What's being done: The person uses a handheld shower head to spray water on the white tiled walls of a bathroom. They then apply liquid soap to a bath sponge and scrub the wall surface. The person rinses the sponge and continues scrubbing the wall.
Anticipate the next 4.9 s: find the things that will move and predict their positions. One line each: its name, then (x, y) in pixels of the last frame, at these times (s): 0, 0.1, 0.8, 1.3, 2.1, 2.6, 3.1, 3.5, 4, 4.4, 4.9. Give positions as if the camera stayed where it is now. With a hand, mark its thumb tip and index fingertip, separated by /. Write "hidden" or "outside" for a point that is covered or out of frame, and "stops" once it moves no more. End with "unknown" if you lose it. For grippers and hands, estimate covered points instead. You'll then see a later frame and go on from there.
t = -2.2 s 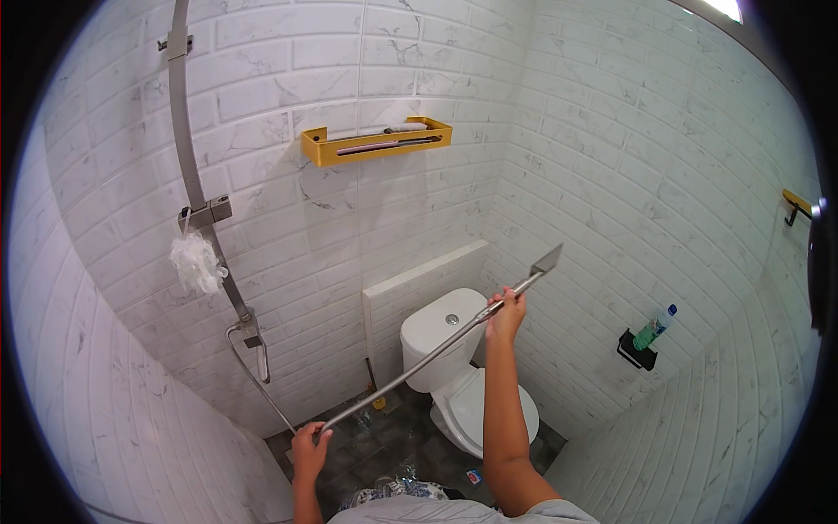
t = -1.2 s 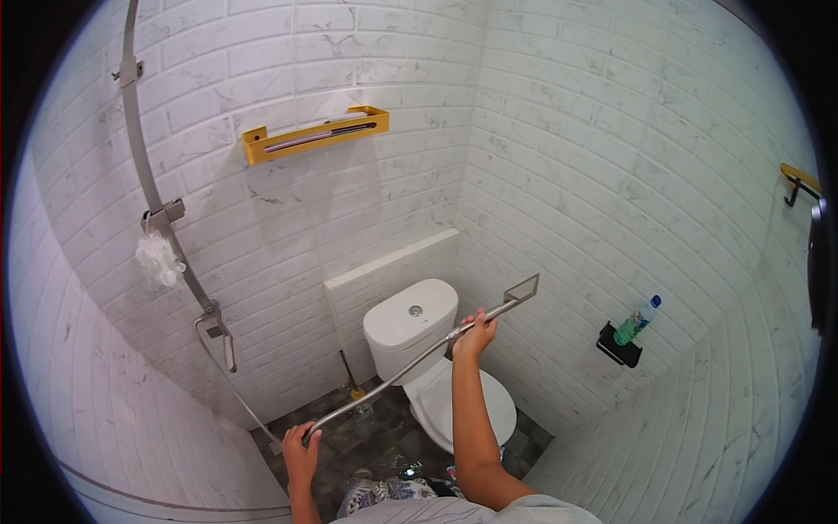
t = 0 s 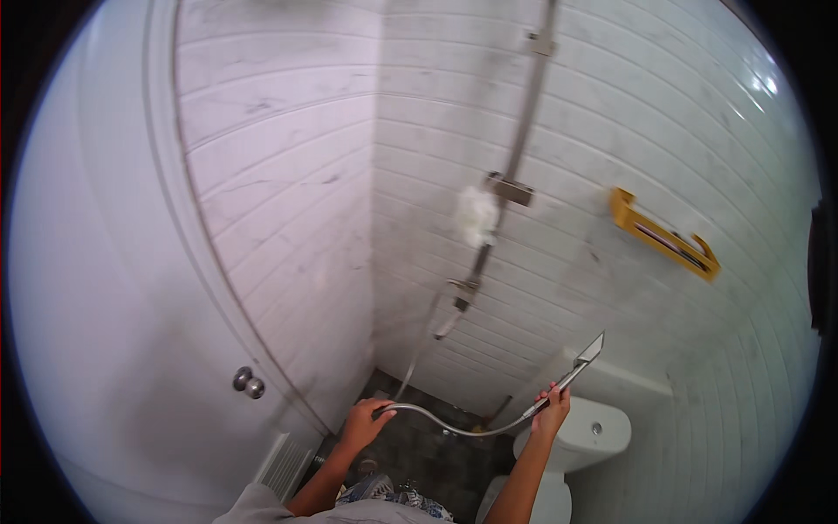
chrome handheld shower head: (581, 360) (548, 328) (421, 177) (377, 239) (427, 259) (391, 257) (383, 261) (355, 311) (411, 276) (521, 282) (580, 361)
left hand: (395, 413)/(392, 403) (378, 407)/(374, 397) (321, 382)/(315, 374) (307, 389)/(302, 384) (347, 422)/(340, 417) (330, 432)/(325, 430) (328, 433)/(324, 432) (320, 427)/(316, 425) (337, 431)/(331, 427) (353, 425)/(345, 418) (412, 419)/(410, 409)
right hand: (556, 386)/(562, 377) (526, 358)/(532, 346) (403, 225)/(408, 209) (375, 283)/(379, 268) (424, 306)/(422, 288) (393, 308)/(392, 287) (385, 314)/(382, 292) (371, 350)/(372, 331) (405, 322)/(414, 305) (488, 322)/(502, 308) (546, 390)/(562, 381)

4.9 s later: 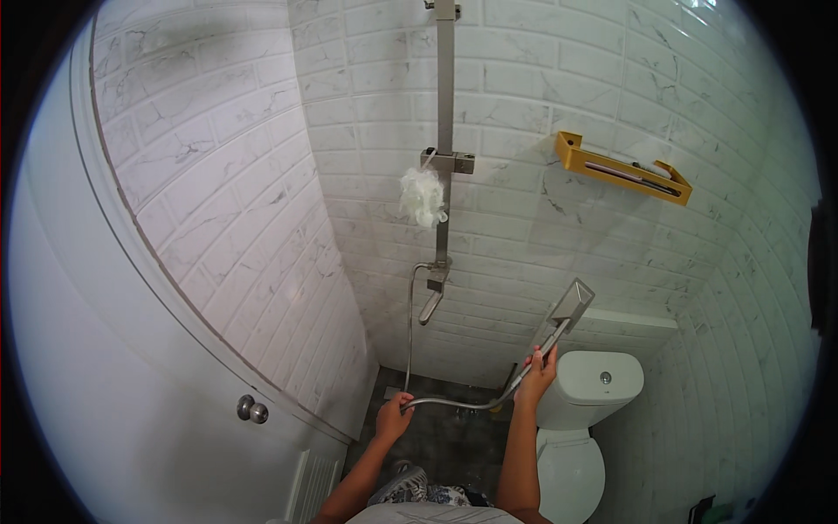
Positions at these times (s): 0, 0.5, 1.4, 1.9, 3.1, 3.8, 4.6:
chrome handheld shower head: (566, 316) (560, 324) (537, 295) (514, 288) (360, 247) (353, 277) (486, 261)
left hand: (413, 408)/(409, 399) (441, 348)/(432, 335) (448, 288)/(427, 278) (448, 289)/(427, 283) (336, 344)/(315, 335) (330, 360)/(309, 351) (388, 350)/(372, 332)
right hand: (536, 352)/(552, 340) (529, 358)/(545, 346) (502, 325)/(515, 313) (486, 323)/(496, 310) (361, 294)/(362, 272) (363, 318)/(365, 298) (453, 293)/(465, 282)

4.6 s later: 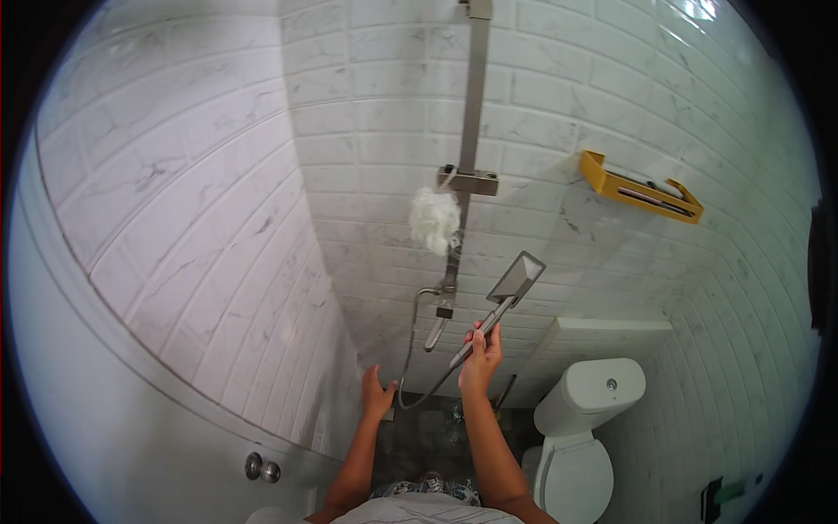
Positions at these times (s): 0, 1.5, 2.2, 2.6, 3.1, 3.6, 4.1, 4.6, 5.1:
chrome handheld shower head: (511, 291) (629, 377) (594, 347) (594, 354) (592, 353) (584, 349) (581, 344) (542, 161) (525, 55)
left hand: (395, 383)/(375, 365) (449, 326)/(428, 316) (435, 302)/(425, 309) (428, 296)/(427, 309) (444, 309)/(421, 304) (433, 299)/(430, 314) (430, 307)/(426, 323) (436, 372)/(423, 366) (423, 359)/(413, 349)
right hand: (478, 328)/(488, 314) (593, 397)/(604, 390) (556, 381)/(566, 370) (555, 388)/(564, 376) (553, 389)/(562, 376) (549, 386)/(558, 374) (542, 383)/(548, 371) (528, 215)/(534, 203) (507, 96)/(518, 95)

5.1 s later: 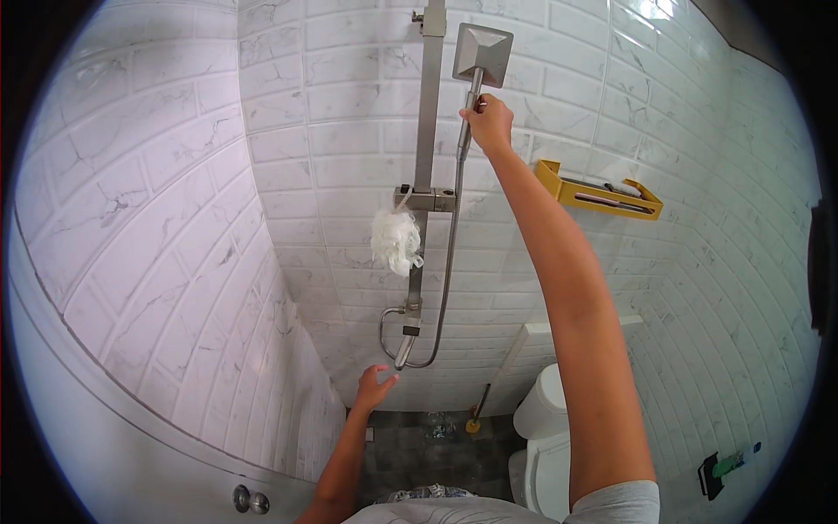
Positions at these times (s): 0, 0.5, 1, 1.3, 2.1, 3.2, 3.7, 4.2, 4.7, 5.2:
chrome handheld shower head: (479, 71) (457, 97) (462, 120) stops
white mesh bath sponge: (395, 240) (395, 240) (395, 240) (395, 240) (369, 193) (588, 425) (617, 441) (617, 451) (631, 446) (691, 412)
plastic bottle of green soap: (733, 461) (733, 461) (733, 461) (733, 461) (733, 461) (733, 461) (745, 461) (742, 456) (730, 460) (689, 447)
blue bottle cap: (757, 447) (757, 447) (757, 447) (757, 447) (757, 447) (757, 447) (763, 451) (761, 444) (750, 476) (712, 422)
left hand: (396, 379)/(385, 369) (392, 382)/(382, 372) (402, 377)/(391, 364) (403, 358)/(389, 336) (356, 187)/(351, 173) (576, 435)/(578, 413) (609, 449)/(612, 432) (614, 455)/(615, 424) (622, 457)/(626, 436) (685, 427)/(694, 402)
right hand: (463, 112)/(473, 110) (449, 142)/(459, 138) (449, 168)/(461, 159) (453, 255)/(454, 257) (492, 376)/(497, 362) (581, 437)/(593, 427) (724, 454)/(739, 464) (738, 452)/(757, 451) (742, 468)/(739, 488) (668, 447)/(701, 420)

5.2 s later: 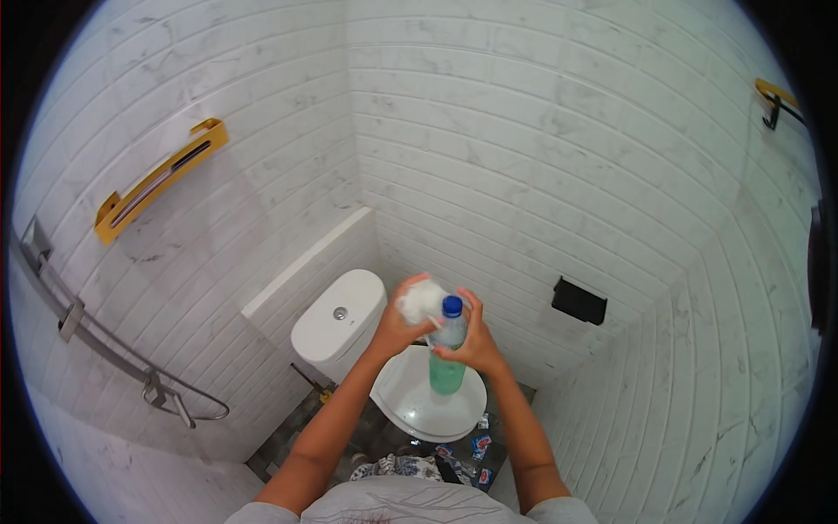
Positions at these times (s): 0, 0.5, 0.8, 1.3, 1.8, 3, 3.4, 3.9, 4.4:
white mesh bath sponge: (422, 301) (419, 320) (425, 327) (416, 333) (414, 351) (306, 336) (345, 355) (345, 353) (337, 355)
plastic bottle of green soap: (448, 347) (419, 366) (419, 371) (424, 376) (430, 376) (468, 399) (425, 380) (404, 362) (403, 366)
blue bottle cap: (452, 305) (429, 335) (436, 344) hidden hidden (323, 330) stops
left hand: (433, 319)/(426, 282) (420, 347)/(435, 314) (425, 353)/(433, 325) (428, 354)/(419, 327) (415, 369)/(425, 342) (310, 330)/(290, 327) (325, 350)/(319, 340) (353, 356)/(342, 342) (345, 367)/(340, 357)
right hand: (437, 348)/(466, 289) (411, 366)/(440, 322) (409, 376)/(430, 340) (410, 382)/(427, 354) (420, 386)/(438, 359) (457, 404)/(481, 380) (420, 393)/(433, 357) (404, 372)/(397, 339) (395, 365)/(386, 347)

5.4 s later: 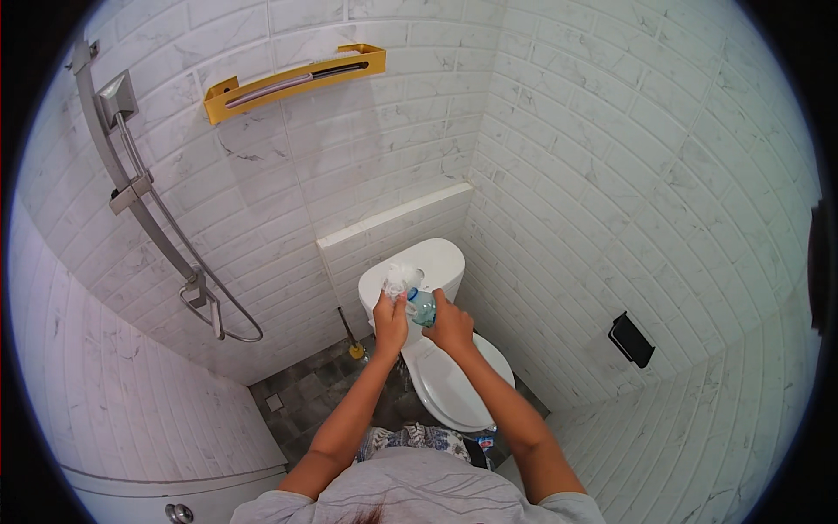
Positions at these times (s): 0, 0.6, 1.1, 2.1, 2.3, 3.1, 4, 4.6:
white mesh bath sponge: (399, 280) (369, 289) (345, 308) (327, 301) (324, 298) (290, 292) (281, 288) (269, 279)
plastic bottle of green soap: (433, 314) (424, 328) (441, 265) (435, 252) stops
left hand: (401, 292)/(400, 284) (366, 282)/(364, 277) (335, 289)/(339, 289) (307, 286)/(319, 284) (311, 292)/(315, 289) (282, 283)/(289, 275) (261, 274)/(275, 261) (257, 267)/(275, 269)
right hand: (427, 330)/(437, 300) (413, 334)/(433, 303) (432, 268)/(453, 245) (407, 286)/(406, 283) (329, 286)/(322, 277) (293, 274)/(303, 263) (291, 266)/(286, 278) (274, 288)/(277, 275)

